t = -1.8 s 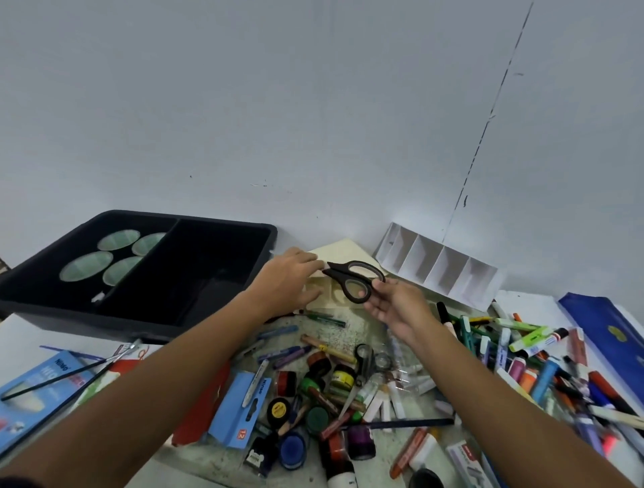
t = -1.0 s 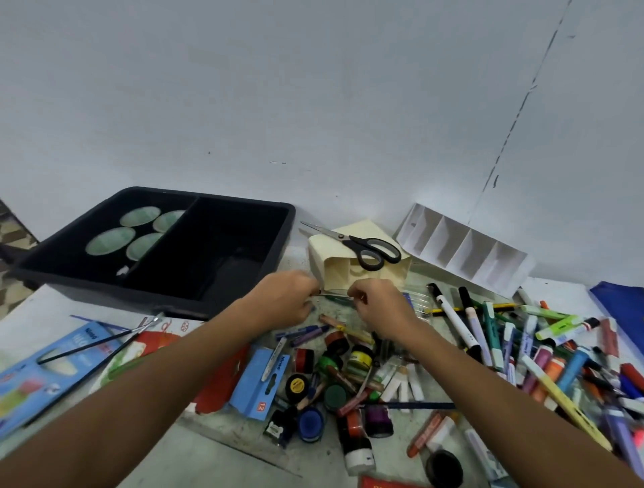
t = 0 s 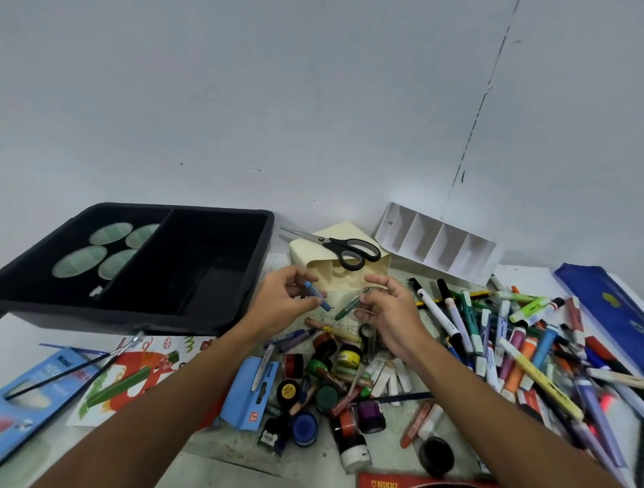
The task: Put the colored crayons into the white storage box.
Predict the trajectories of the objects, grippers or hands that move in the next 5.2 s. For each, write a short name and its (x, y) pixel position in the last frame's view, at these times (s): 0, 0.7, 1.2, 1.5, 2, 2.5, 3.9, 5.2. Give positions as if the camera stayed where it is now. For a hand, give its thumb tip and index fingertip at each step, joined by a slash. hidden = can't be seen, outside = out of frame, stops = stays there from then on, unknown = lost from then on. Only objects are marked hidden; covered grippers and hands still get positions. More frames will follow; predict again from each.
light blue crayon: (317, 296) (597, 372) outside outside outside outside outside outside
dark green crayon: (349, 307) outside outside outside outside outside outside outside
left hand: (319, 301)/(316, 283) (590, 386)/(601, 373) outside outside outside outside outside (302, 331)/(292, 333)
right hand: (360, 299)/(362, 280) outside outside outside outside outside outside (338, 322)/(335, 324)

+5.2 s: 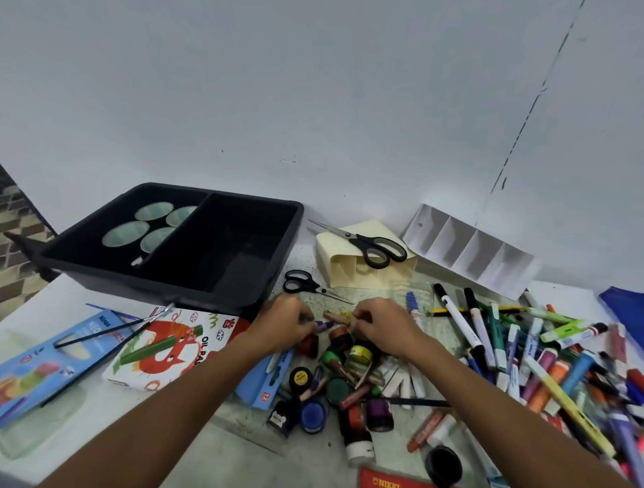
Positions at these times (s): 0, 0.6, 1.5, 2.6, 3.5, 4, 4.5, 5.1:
dark blue crayon: (316, 324) (331, 308) outside outside outside outside hidden hidden
yellow crayon: (349, 316) (373, 298) outside outside outside outside hidden hidden
left hand: (319, 322)/(310, 323) (335, 316)/(334, 301) outside outside outside outside outside (311, 321)/(315, 304)
right hand: (356, 319)/(353, 320) (366, 297)/(369, 302) outside outside outside outside outside (372, 321)/(361, 310)

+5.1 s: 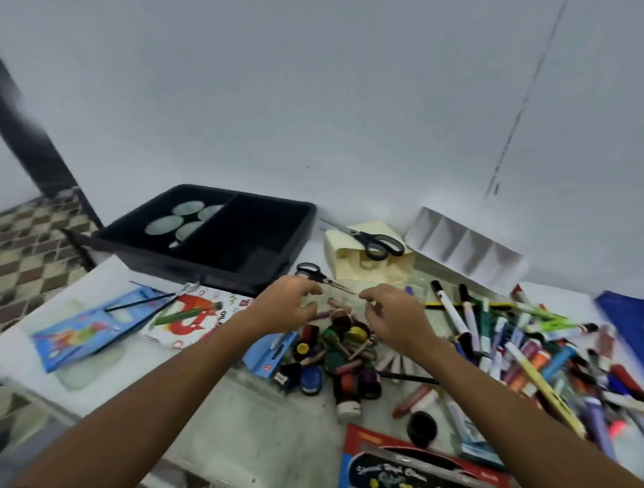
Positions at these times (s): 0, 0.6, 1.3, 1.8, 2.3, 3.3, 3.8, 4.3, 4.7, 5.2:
gray crayon: hidden (293, 321) (372, 292) outside outside outside outside outside stops
purple crayon: hidden (313, 315) (390, 284) outside outside outside outside outside hidden hidden
left hand: (316, 301)/(320, 288) (281, 308)/(293, 301) (374, 294)/(376, 271) outside outside outside outside outside (532, 361)/(542, 344) (320, 355)/(324, 310)
right hand: (369, 304)/(360, 295) (322, 311)/(316, 309) (390, 288)/(389, 255) outside outside outside outside outside (583, 353)/(590, 331) (339, 352)/(330, 315)

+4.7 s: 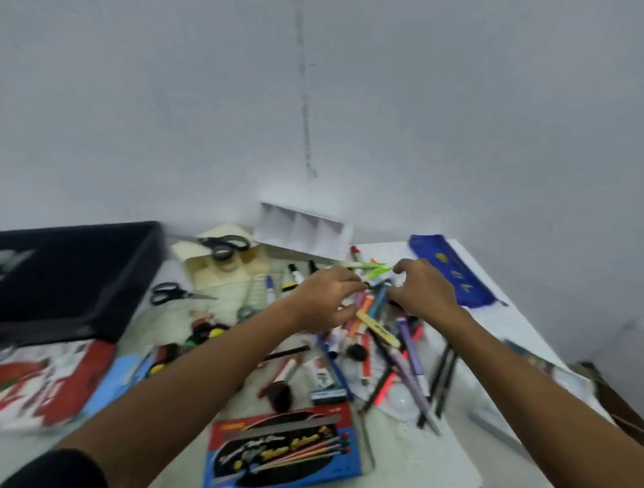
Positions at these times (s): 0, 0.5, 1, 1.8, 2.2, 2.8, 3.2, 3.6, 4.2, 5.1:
dark violet crayon: hidden hidden hidden (172, 325) (294, 290) (518, 332) (562, 359) (569, 379) (576, 398) (568, 393)
brown crayon: hidden hidden hidden (204, 313) (325, 306) (602, 362) (628, 393) (599, 397) (587, 402) (578, 399)
left hand: (354, 305)/(360, 290) (176, 367)/(179, 323) (175, 379)/(164, 355) (174, 326)/(175, 324) (294, 289)/(291, 276) (523, 337)/(524, 329) (567, 357)/(574, 334) (578, 390)/(577, 366) (563, 405)/(569, 401) (495, 373)/(511, 350)
right hand: (390, 287)/(394, 269) (199, 357)/(187, 326) (201, 347)/(213, 340) (207, 301)/(210, 310) (322, 296)/(329, 282) (582, 357)/(570, 361) (611, 386)/(614, 361) (583, 382)/(588, 371) (580, 392)/(590, 377) (530, 332)/(540, 326)

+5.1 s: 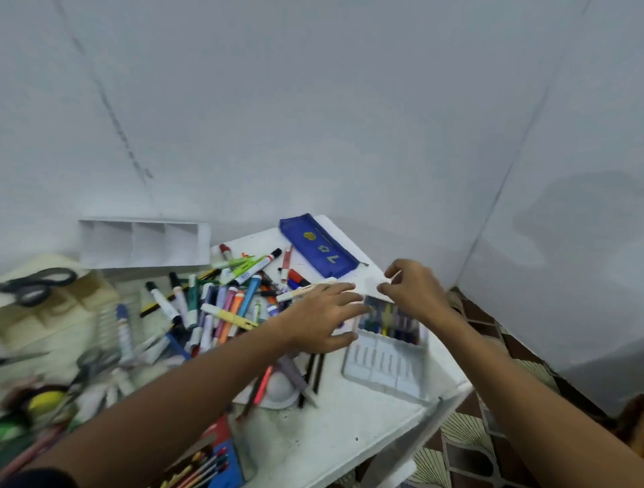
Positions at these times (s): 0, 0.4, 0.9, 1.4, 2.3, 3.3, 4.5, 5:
red crayon: (19, 455) (19, 455) (19, 455) (28, 446) (213, 311) (357, 350) (357, 355) (354, 360)
ochre crayon: hidden hidden (54, 416) (56, 415) (257, 304) (425, 332) (427, 331) hidden
left hand: (355, 331)/(365, 306) (145, 353)/(148, 330) outside/(2, 428) (26, 446)/(19, 448) (211, 300)/(211, 284) (367, 337)/(367, 329) (362, 361)/(360, 346) (349, 341)/(351, 320)
right hand: (378, 285)/(385, 277) (181, 310)/(178, 306) (73, 397)/(55, 406) (67, 407)/(73, 400) (262, 290)/(258, 278) (422, 311)/(422, 311) (426, 324)/(435, 324) (385, 297)/(390, 288)

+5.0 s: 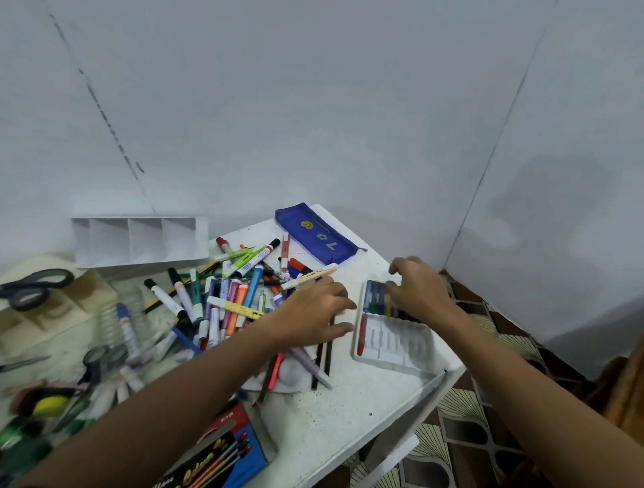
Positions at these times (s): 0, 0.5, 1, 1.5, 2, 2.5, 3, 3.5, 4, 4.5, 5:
peach crayon: hidden hidden outside outside (19, 357) (267, 286) (369, 312) (369, 333) (370, 339) stops
light green crayon: hidden hidden hidden (65, 415) (98, 348) (292, 283) (381, 304) (381, 337) (381, 336) (378, 342) (377, 344)
left hand: (355, 323)/(355, 303) (90, 361)/(93, 340) outside outside outside/(20, 352) (260, 291)/(271, 287) (365, 321)/(371, 305) (369, 341)/(373, 309) (375, 342)/(375, 326) (363, 369)/(367, 344) (362, 362)/(368, 341)
right hand: (385, 279)/(389, 270) (138, 316)/(127, 308) (67, 410)/(64, 403) (76, 401)/(65, 402) (120, 346)/(93, 343) (303, 287)/(294, 280) (379, 296)/(375, 292) (380, 325)/(387, 318) (383, 329)/(383, 327) (381, 332)/(381, 330) (379, 335)/(381, 330)

